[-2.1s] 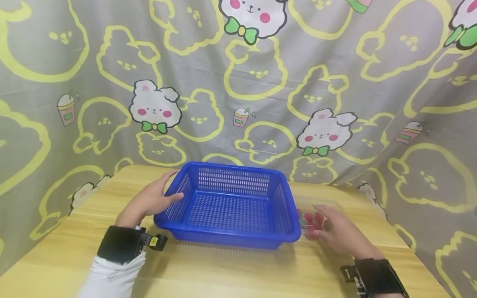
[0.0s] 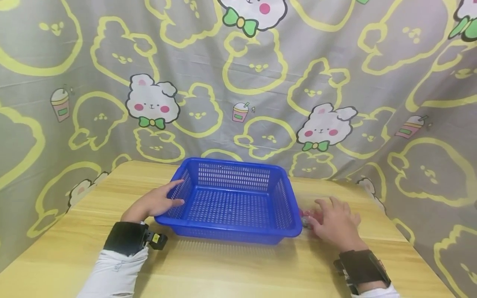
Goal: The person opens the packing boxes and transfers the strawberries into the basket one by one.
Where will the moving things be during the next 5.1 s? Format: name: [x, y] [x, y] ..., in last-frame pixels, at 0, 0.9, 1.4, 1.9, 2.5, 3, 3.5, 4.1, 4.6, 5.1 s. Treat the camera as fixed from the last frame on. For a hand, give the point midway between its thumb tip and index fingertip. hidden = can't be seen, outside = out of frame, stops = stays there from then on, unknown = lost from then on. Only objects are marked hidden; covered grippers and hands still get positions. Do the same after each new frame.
right hand: [315, 212] [340, 213] [350, 208] [343, 204] [355, 188] [338, 206] [322, 225] [318, 235] [317, 233] [321, 233]

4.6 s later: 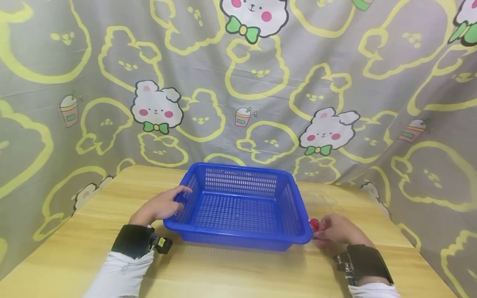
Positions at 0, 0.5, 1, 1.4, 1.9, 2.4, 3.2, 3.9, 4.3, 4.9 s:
red strawberry: [324, 238] [325, 238] [327, 237] [328, 234] [328, 230] [328, 226] [328, 222] [328, 219] [328, 216] [327, 213]
right hand: [321, 237] [325, 237] [328, 231] [328, 228] [327, 223] [329, 219] [329, 216] [330, 214] [330, 214] [329, 210]

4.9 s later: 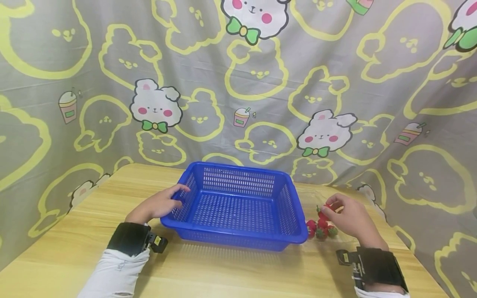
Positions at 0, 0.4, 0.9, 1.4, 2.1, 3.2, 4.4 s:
red strawberry: [324, 214] [324, 212] [323, 209] [320, 206] [313, 206] [300, 205] [290, 200]
right hand: [325, 211] [325, 209] [322, 205] [320, 204] [314, 204] [299, 203] [290, 198]

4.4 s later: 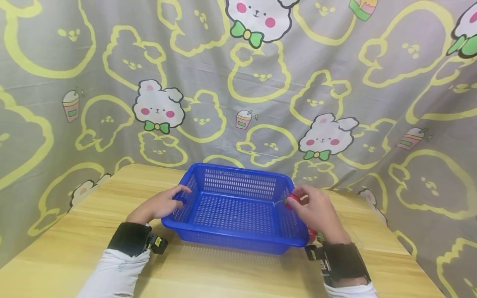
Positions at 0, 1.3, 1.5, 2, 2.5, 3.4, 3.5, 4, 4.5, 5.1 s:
red strawberry: [292, 202] [272, 214] [273, 215] [269, 224] stops
right hand: [292, 200] [268, 218] [268, 220] [268, 218] [269, 214] [298, 195] [302, 194] [315, 195] [316, 212] [311, 226]

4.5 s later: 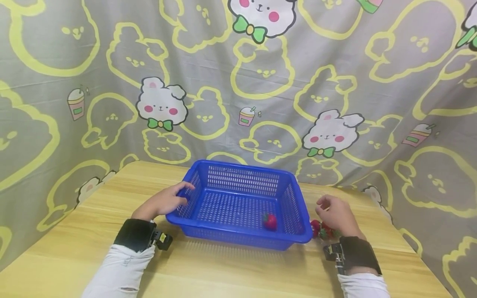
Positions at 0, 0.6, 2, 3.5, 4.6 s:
red strawberry: [316, 225] [316, 224] [316, 221] [315, 217] [315, 213]
right hand: [319, 209] [315, 224] [313, 226] [315, 221] [314, 216]

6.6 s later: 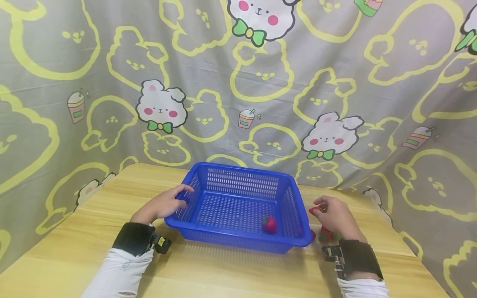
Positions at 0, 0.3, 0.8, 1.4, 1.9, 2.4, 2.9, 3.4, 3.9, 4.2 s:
red strawberry: [315, 209] [315, 208] [316, 204] [317, 200] [314, 198] [313, 198] [311, 198] [308, 198] stops
right hand: [315, 211] [315, 210] [317, 204] [317, 200] [315, 198] [314, 198] [312, 198] [310, 197] [307, 197] [306, 197]

